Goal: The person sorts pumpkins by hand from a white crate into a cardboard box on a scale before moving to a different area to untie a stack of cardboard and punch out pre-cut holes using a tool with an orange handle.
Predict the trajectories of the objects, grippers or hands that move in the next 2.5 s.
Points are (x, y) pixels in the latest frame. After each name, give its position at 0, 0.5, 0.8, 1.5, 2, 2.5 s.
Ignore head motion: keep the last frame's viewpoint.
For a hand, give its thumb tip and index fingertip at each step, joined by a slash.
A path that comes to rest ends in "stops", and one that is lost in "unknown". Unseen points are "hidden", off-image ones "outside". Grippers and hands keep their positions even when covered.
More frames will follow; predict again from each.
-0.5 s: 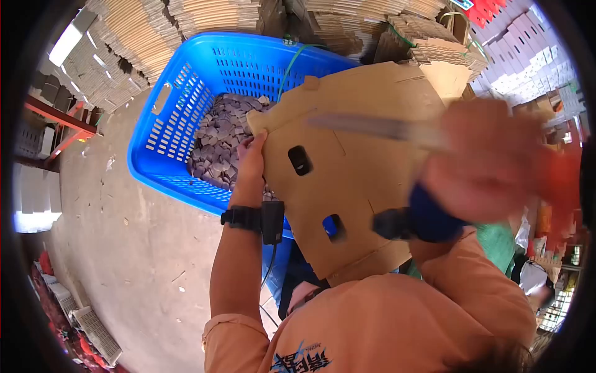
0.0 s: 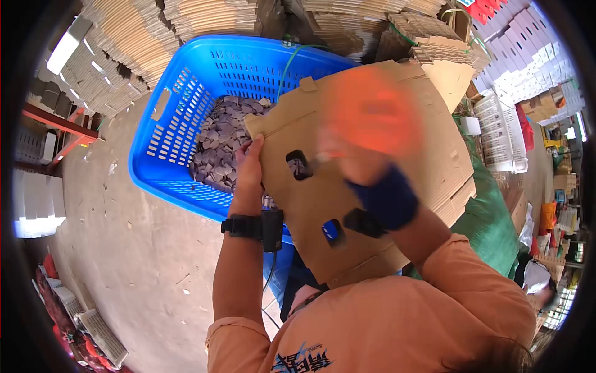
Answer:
stack of die-cut brown cardboard sheets: (361, 168) (360, 167) (324, 146) (327, 158) stops
metal punch tool with orange handle: (349, 131) (398, 109) (411, 154) (399, 155) (480, 240) (519, 262)
left hand: (260, 136)/(254, 140) (300, 206)/(261, 185) (228, 155)/(213, 133) (224, 216)/(223, 216) (238, 219)/(226, 223) (238, 221)/(224, 223)
right hand: (324, 138)/(322, 119) (428, 80)/(423, 72) (441, 118)/(440, 124) (422, 123)/(422, 129) (542, 225)/(535, 227) (531, 257)/(525, 256)

